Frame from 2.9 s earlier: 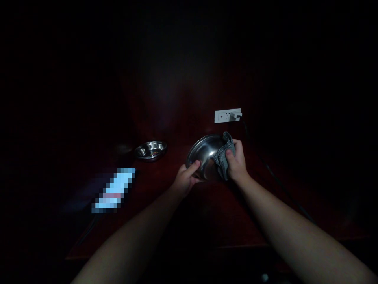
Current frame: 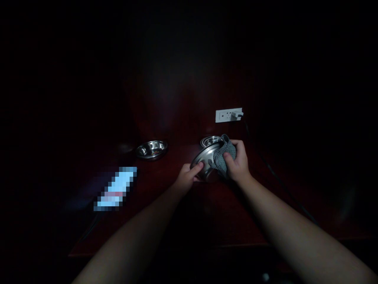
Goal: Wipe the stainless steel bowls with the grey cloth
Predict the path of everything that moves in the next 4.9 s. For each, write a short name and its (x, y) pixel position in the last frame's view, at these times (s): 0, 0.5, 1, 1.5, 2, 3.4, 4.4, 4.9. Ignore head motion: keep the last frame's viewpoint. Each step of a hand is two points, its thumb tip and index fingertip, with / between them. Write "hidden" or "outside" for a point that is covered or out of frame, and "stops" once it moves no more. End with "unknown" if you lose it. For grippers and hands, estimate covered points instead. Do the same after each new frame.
left hand: (203, 163)/(207, 169) (200, 161)/(205, 168) (197, 159)/(204, 167) (197, 158)/(204, 166) (195, 157)/(202, 163) (197, 158)/(203, 163) stops

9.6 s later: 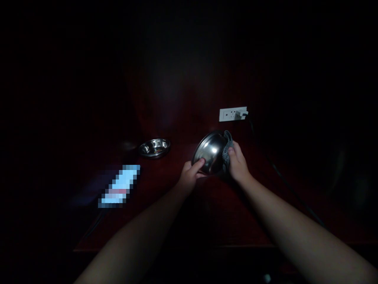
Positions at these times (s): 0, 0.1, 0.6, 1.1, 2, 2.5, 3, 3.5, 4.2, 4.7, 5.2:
left hand: (204, 159)/(208, 162) (204, 159)/(208, 163) (204, 159)/(208, 163) (204, 160)/(208, 162) (200, 156)/(204, 159) (199, 156)/(204, 159) (199, 156)/(205, 158) (198, 156)/(204, 157) (199, 158)/(204, 159) (196, 155)/(202, 156) (200, 155)/(202, 156)

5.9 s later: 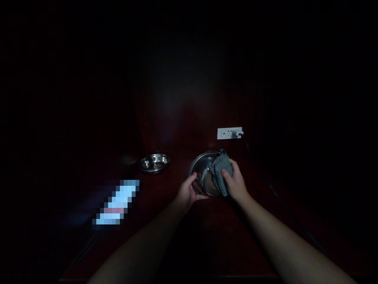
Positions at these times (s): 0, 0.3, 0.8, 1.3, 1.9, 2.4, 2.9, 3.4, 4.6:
left hand: (196, 173)/(204, 175) (197, 173)/(204, 175) (200, 174)/(205, 176) (209, 184)/(210, 183) (207, 181)/(209, 181) stops

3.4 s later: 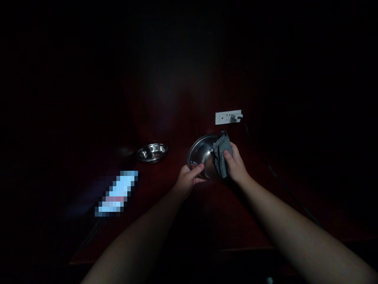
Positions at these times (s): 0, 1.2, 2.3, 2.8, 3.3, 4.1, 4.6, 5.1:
right hand: (224, 152)/(224, 143) (225, 151)/(224, 144) (224, 151)/(223, 145) (224, 151)/(223, 145) (224, 151)/(223, 145) (232, 149)/(224, 145) (229, 149)/(224, 146) (230, 147)/(219, 150)

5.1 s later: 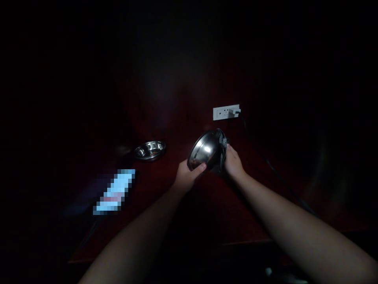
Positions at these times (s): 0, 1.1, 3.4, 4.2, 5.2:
stainless steel bowl: (207, 151) (209, 153) (208, 156) (211, 154) (214, 156)
grey cloth: (222, 151) (222, 148) (226, 156) (228, 158) (230, 162)
left hand: (206, 165)/(205, 164) (208, 168)/(209, 168) (208, 169)/(203, 178) (207, 170)/(198, 179) (207, 170)/(199, 180)

